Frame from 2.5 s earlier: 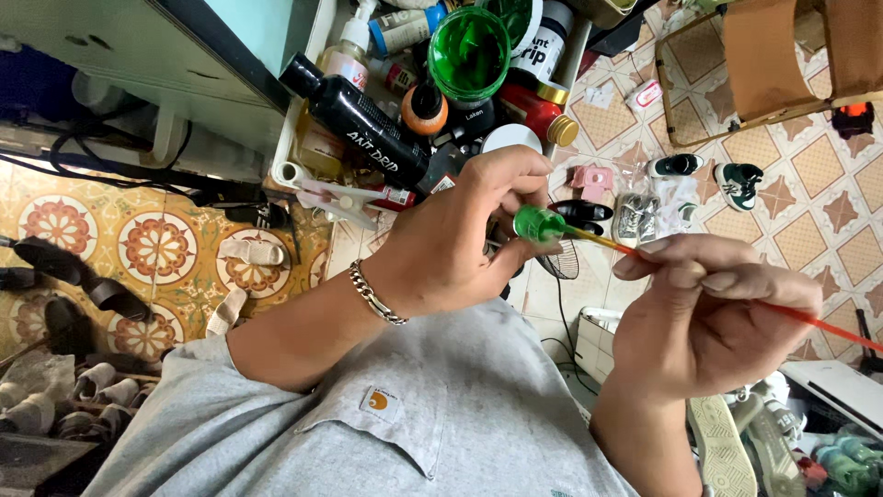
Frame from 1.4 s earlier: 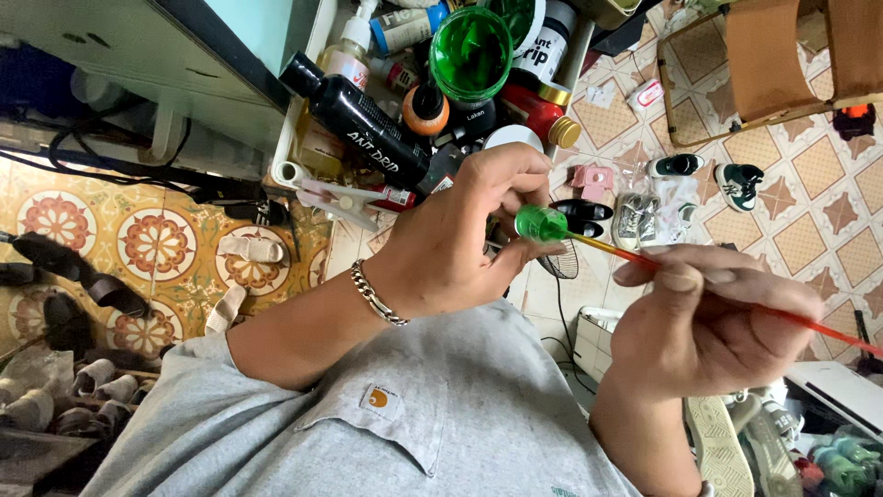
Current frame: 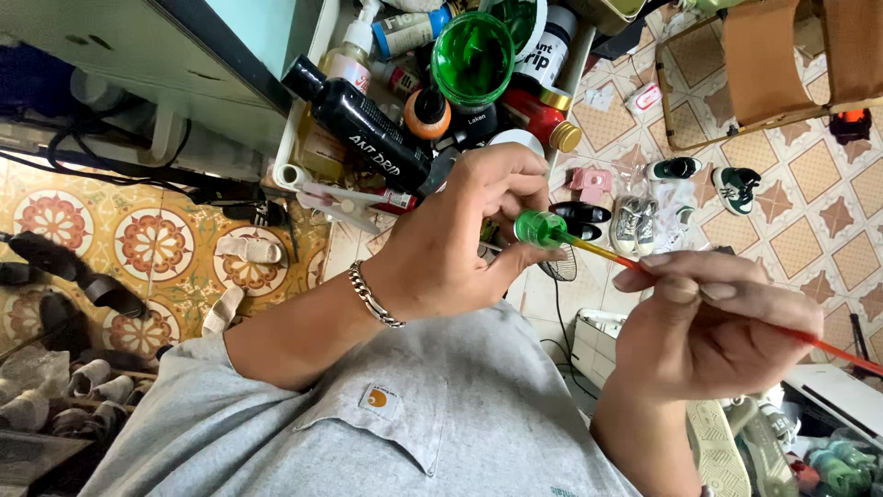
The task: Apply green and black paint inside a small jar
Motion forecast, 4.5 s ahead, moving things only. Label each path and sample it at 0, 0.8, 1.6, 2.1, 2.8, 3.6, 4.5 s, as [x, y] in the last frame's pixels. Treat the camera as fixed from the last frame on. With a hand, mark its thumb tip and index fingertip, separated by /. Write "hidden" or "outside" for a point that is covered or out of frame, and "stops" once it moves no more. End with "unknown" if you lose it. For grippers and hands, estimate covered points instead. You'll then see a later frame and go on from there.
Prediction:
small jar of green paint: [538, 228] [531, 241] [502, 241] [500, 246] [430, 223] [413, 167] [413, 177]
thin paintbrush with red handle: [717, 302] [759, 262] [579, 110] [598, 100] [571, 95] [570, 68] [641, 35]
left hand: [557, 252]/[545, 189] [552, 276]/[535, 226] [523, 269]/[496, 211] [523, 277]/[499, 220] [467, 267]/[391, 187] [443, 203]/[380, 118] [444, 203]/[374, 134]
right hand: [688, 274]/[732, 306] [783, 265]/[807, 262] [542, 71]/[539, 93] [559, 69]/[582, 94] [523, 67]/[534, 86] [511, 63]/[536, 70] [619, 30]/[657, 31]

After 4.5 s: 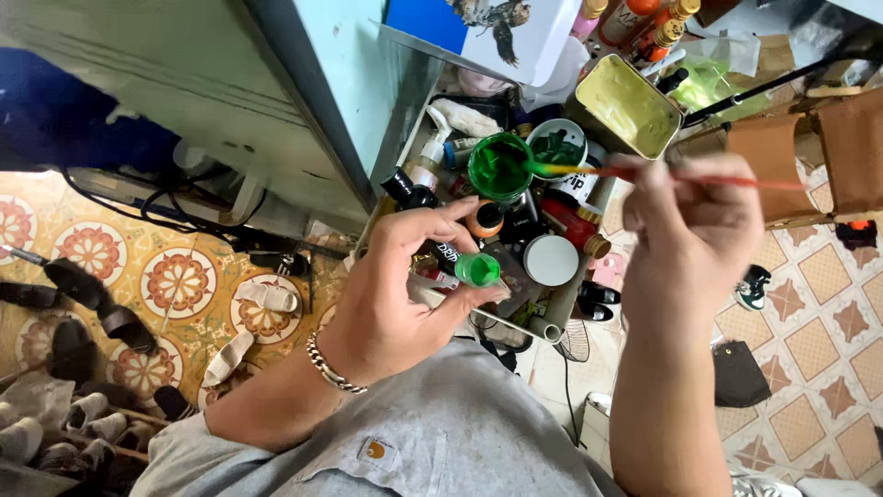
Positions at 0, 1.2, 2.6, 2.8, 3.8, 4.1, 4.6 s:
small jar of green paint: [477, 271] [539, 329] [508, 284] stops
thin paintbrush with red handle: [662, 177] [699, 387] [611, 318] [609, 319] [602, 314] [598, 317] [610, 312]
black Ant Drip paint bottle: [424, 214] [424, 214] [424, 214] [437, 228] [391, 380] [408, 374] [415, 332]
left hand: [497, 293]/[452, 236] [550, 338]/[524, 312] [457, 254]/[429, 234] [442, 231]/[409, 185] [368, 410]/[400, 348] [400, 411]/[454, 322] [468, 347]/[457, 254]
right hand: [644, 169]/[675, 177] [613, 351]/[667, 354] [562, 300]/[574, 289] [559, 302]/[575, 295] [555, 301]/[565, 291] [554, 303]/[566, 293] [557, 298]/[587, 287]

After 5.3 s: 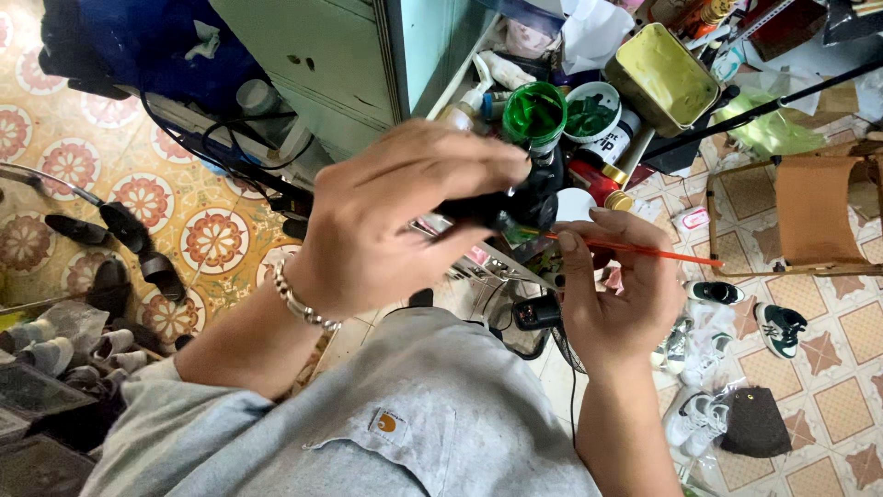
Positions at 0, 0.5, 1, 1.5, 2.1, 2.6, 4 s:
thin paintbrush with red handle: [621, 247] [628, 244] [635, 249] [636, 251] [632, 254] [631, 252] [644, 255]
black Ant Drip paint bottle: [483, 210] [558, 186] [576, 219] [572, 211] [567, 214] [553, 202] [455, 154]
left hand: [509, 210]/[498, 150] [554, 151]/[596, 155] [547, 169]/[525, 193] [532, 173]/[517, 186] [520, 186]/[508, 196] [504, 170]/[503, 185] [475, 166]/[458, 119]
right hand: [573, 233]/[603, 224] [580, 234]/[608, 222] [586, 236]/[615, 230] [586, 237]/[613, 232] [585, 239]/[609, 236] [584, 238]/[607, 235] [598, 236]/[625, 241]

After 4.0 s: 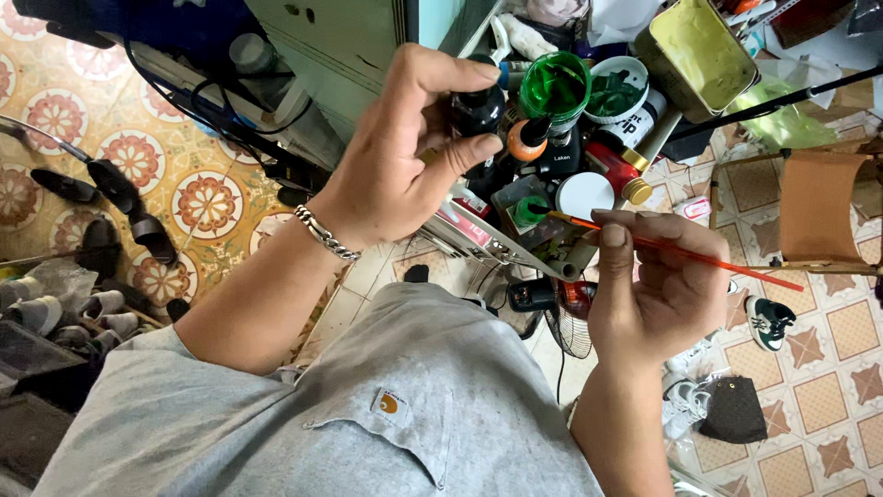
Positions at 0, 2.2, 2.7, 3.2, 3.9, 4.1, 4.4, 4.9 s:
thin paintbrush with red handle: [665, 248] [666, 259] [668, 249] [692, 265] [798, 346] [789, 362] [768, 387] [717, 388]
black Ant Drip paint bottle: [475, 127] [491, 154] stops
white tissue: hidden hidden hidden hidden [656, 333] [635, 350] [592, 347] [528, 338]
right hand: [618, 225]/[646, 232] [635, 237]/[660, 248] [641, 230]/[665, 241] [690, 255]/[713, 266] [775, 324]/[796, 342] [750, 322]/[776, 355] [714, 346]/[744, 381] [688, 354]/[714, 387]

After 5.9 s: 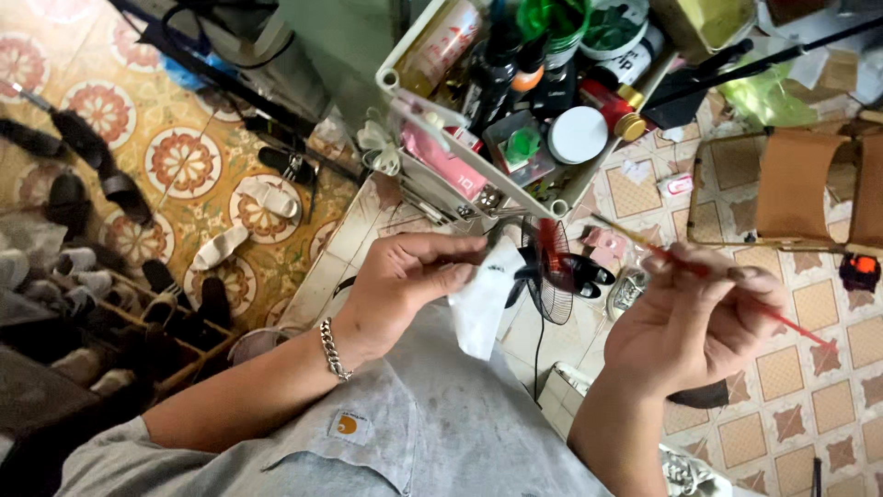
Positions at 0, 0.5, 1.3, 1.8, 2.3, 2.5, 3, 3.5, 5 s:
small jar of green paint: [520, 145] [520, 145] [524, 142] [509, 172] [518, 269] [533, 281] [537, 269] [538, 255] [536, 275]
thin paintbrush with red handle: [709, 277] [704, 248] [560, 95] [564, 175] [568, 262] [586, 278] [744, 362] [688, 386] [631, 379]
white tissue: [484, 295] [415, 267] [329, 185] [392, 235] [457, 286] [476, 300] [495, 295] [488, 290] [493, 300]
left hand: [471, 279]/[481, 243] [399, 255]/[408, 213] [344, 167]/[377, 193] [415, 202]/[444, 225] [511, 234]/[519, 274] [527, 268]/[539, 281] [539, 242]/[559, 267] [528, 245]/[553, 242] [535, 251]/[557, 266]
right hand: [716, 277]/[742, 281] [704, 238]/[713, 227] [500, 140]/[563, 70] [490, 153]/[561, 88] [521, 256]/[568, 188] [546, 266]/[594, 214] [753, 365]/[694, 322] [712, 406]/[708, 390] [624, 354]/[610, 334]

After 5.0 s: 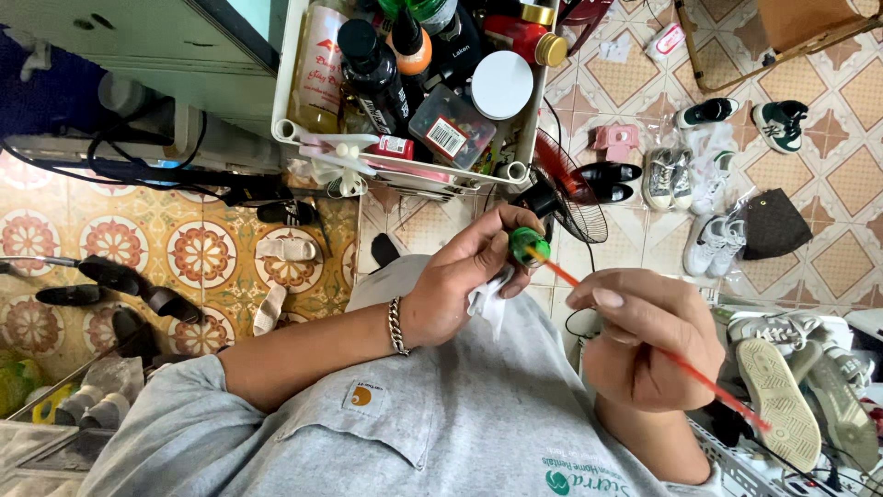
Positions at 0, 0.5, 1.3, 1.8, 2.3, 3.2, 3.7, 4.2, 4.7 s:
small jar of green paint: [527, 246] [531, 252] [533, 256] [531, 256] [529, 253] [529, 259] [531, 258] [532, 261] [543, 269]
thin paintbrush with red handle: [648, 338] [648, 344] [655, 344] [646, 345] [637, 352] [646, 348] [658, 345] [705, 325] [680, 337]
white tissue: [488, 300] [490, 305] [490, 309] [489, 308] [489, 306] [489, 310] [489, 309] [489, 316] [496, 320]
left hand: [506, 236]/[539, 233] [508, 242]/[541, 239] [511, 246]/[543, 242] [510, 245]/[543, 242] [509, 245]/[540, 239] [508, 250]/[540, 247] [506, 252]/[536, 243] [511, 257]/[544, 249] [519, 262]/[552, 254]
right hand: [630, 316]/[611, 296] [630, 313]/[610, 298] [636, 317]/[614, 297] [624, 322]/[604, 301] [617, 329]/[599, 303] [624, 325]/[605, 305] [637, 330]/[628, 302] [756, 339]/[744, 323] [702, 345]/[699, 323]

